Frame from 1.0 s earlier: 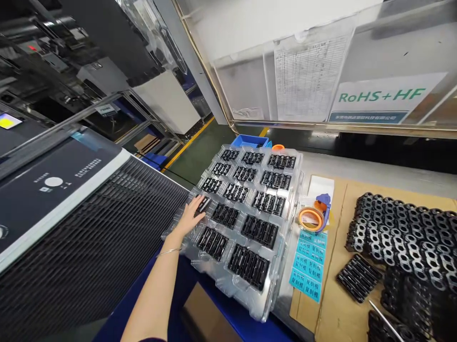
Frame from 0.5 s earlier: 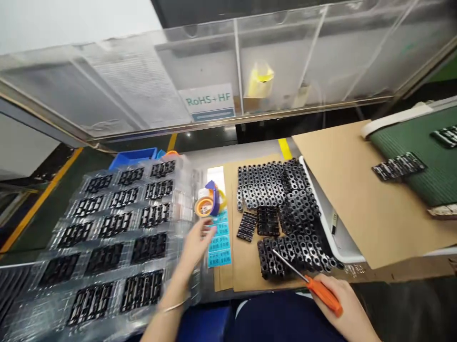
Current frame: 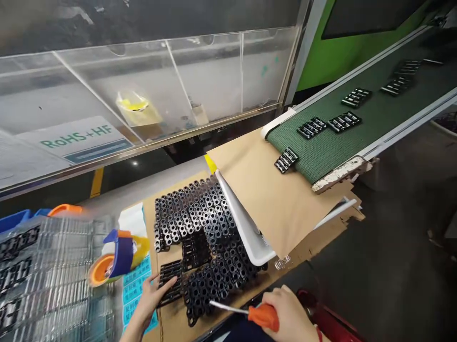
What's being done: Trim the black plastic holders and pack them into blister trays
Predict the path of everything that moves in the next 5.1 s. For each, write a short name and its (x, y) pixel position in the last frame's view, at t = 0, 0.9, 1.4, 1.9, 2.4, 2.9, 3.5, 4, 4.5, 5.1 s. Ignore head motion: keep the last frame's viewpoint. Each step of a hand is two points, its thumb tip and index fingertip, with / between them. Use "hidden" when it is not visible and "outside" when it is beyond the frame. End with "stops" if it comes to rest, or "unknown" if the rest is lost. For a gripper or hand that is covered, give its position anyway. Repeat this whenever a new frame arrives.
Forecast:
orange-handled trimming tool: (248, 313) hidden hidden hidden outside outside outside outside outside outside
black plastic holder: (170, 282) outside outside outside outside outside hidden outside outside outside
clear blister tray of black holders: (18, 280) (18, 280) (18, 280) (18, 280) outside outside hidden outside outside outside
left hand: (180, 272)/(173, 269) outside unknown

